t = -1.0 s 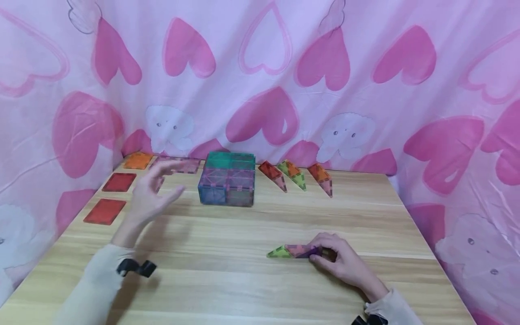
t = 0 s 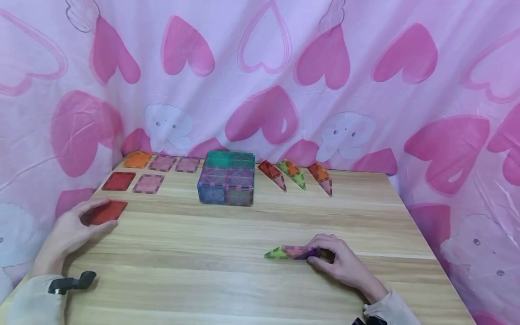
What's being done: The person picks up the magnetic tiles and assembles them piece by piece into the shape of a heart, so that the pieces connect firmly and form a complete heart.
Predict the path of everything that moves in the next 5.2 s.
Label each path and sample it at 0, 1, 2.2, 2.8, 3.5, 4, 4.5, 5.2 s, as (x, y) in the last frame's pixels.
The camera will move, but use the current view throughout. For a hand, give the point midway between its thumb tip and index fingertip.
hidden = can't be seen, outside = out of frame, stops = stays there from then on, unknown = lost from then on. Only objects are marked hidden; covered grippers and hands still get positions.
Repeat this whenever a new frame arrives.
red square tile: (106, 212) (160, 226) (272, 233) stops
red, orange and pink trapezoid tile piece: (322, 177) (322, 177) (322, 177) (322, 177) (322, 176) (341, 184) (317, 206) (295, 222)
left hand: (109, 209) (162, 229) (274, 237) stops
right hand: (308, 259) (308, 259) (307, 258) (333, 212) (330, 179) (354, 191) (333, 209) (305, 227)

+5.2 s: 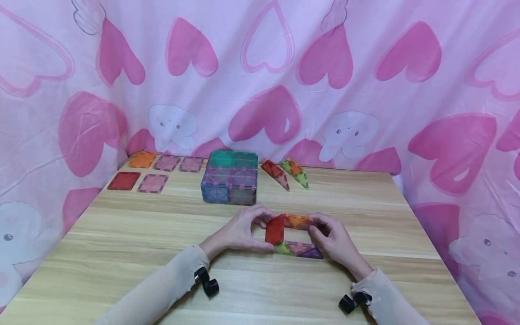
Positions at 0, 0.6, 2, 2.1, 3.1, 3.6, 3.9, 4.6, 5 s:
pink square tile: (153, 183) (153, 183) (161, 187) (162, 188) (172, 198) (174, 200) (176, 198) (228, 187) (290, 221)
left hand: (277, 234) (272, 213) (170, 185) (171, 187) (175, 199) (173, 202) (174, 199) (227, 191) (289, 223)

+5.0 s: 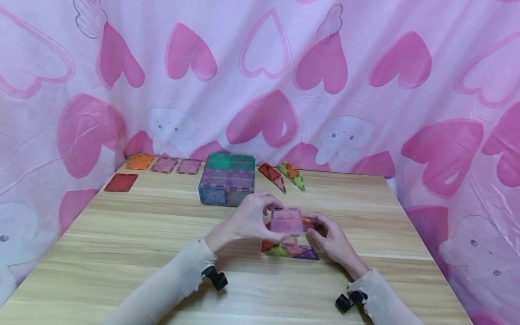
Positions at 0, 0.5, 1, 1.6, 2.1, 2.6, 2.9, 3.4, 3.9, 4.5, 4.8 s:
pink square tile: (287, 222) (296, 232) stops
pink square tile: (188, 167) (188, 167) (188, 167) (188, 167) (188, 167) (191, 171) (184, 185) (180, 199) (179, 201) (171, 184) (215, 188)
left hand: (286, 224) (295, 234) (294, 220) (201, 149) (192, 170) (192, 177) (186, 191) (180, 200) (174, 203) (162, 182) (207, 185)
right hand: (306, 226) (307, 225) (309, 234) (305, 238) (305, 238) (305, 237) (305, 236) (306, 236) (309, 239) stops

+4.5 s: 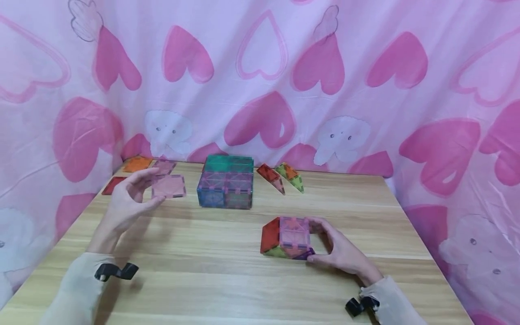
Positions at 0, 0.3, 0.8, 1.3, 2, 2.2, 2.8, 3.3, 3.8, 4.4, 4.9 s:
red square tile: (271, 235) (271, 235) (271, 235) (271, 235) (271, 235) (268, 236) (267, 235) (267, 233) (265, 235) (248, 229) (212, 221)
red, orange and pink trapezoid tile piece: (293, 224) (292, 224) hidden hidden (291, 225) (290, 224) (289, 224) (289, 221) (290, 228) (271, 222) (235, 214)
pink square tile: (294, 232) (294, 232) (294, 232) (294, 232) (294, 232) (292, 233) (291, 233) (292, 235) (290, 249) (270, 242) (233, 234)
pink square tile: (169, 187) (213, 191) (306, 223) (313, 236) (312, 238) (311, 237) (310, 238) (312, 236) (311, 237) (292, 231) (256, 225)
left hand: (160, 185) (206, 188) (305, 218) (319, 234) (296, 231) (277, 236) (271, 240) (270, 237) (274, 235) (253, 230) (216, 221)
right hand: (308, 241) (308, 241) (309, 238) (310, 239) (308, 240) (308, 238) (308, 236) (308, 240) (307, 240) (291, 233) (260, 226)

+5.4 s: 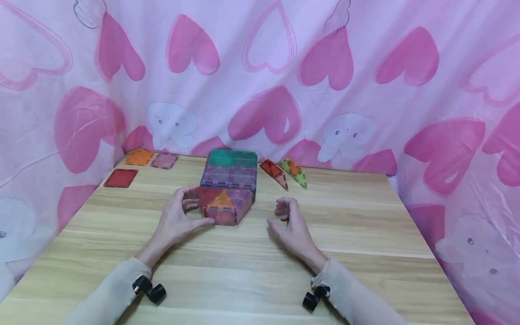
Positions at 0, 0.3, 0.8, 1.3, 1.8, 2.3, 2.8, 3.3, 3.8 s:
red and pink trapezoid tile piece: (275, 172) (275, 172) (274, 172) (276, 175) (292, 200) (303, 225) (300, 231) (296, 238) (296, 241)
red square tile: (121, 178) (121, 178) (121, 178) (127, 179) (133, 183) (135, 180) (159, 154) (259, 196) (279, 227)
left hand: (204, 206) (204, 203) (141, 175) (131, 182) (134, 183) (137, 175) (159, 152) (258, 197) (283, 228)
right hand: (273, 211) (283, 193) (282, 175) (284, 181) (304, 210) (320, 232) (316, 235) (314, 240) (311, 244)

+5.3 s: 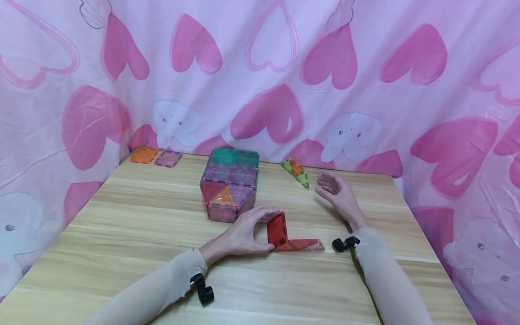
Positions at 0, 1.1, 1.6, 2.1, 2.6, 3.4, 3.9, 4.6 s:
green and orange trapezoid tile piece: (297, 171) (299, 185) (301, 214) (300, 218) stops
pink square tile: (168, 159) (168, 159) (168, 159) (168, 159) (168, 159) (168, 159) (168, 159) (176, 170)
left hand: (279, 231) (278, 231) (279, 231) (279, 231) (277, 212) (174, 158) (176, 171) (175, 175)
right hand: (322, 181) (315, 191) (317, 216) (316, 219) (321, 223) stops

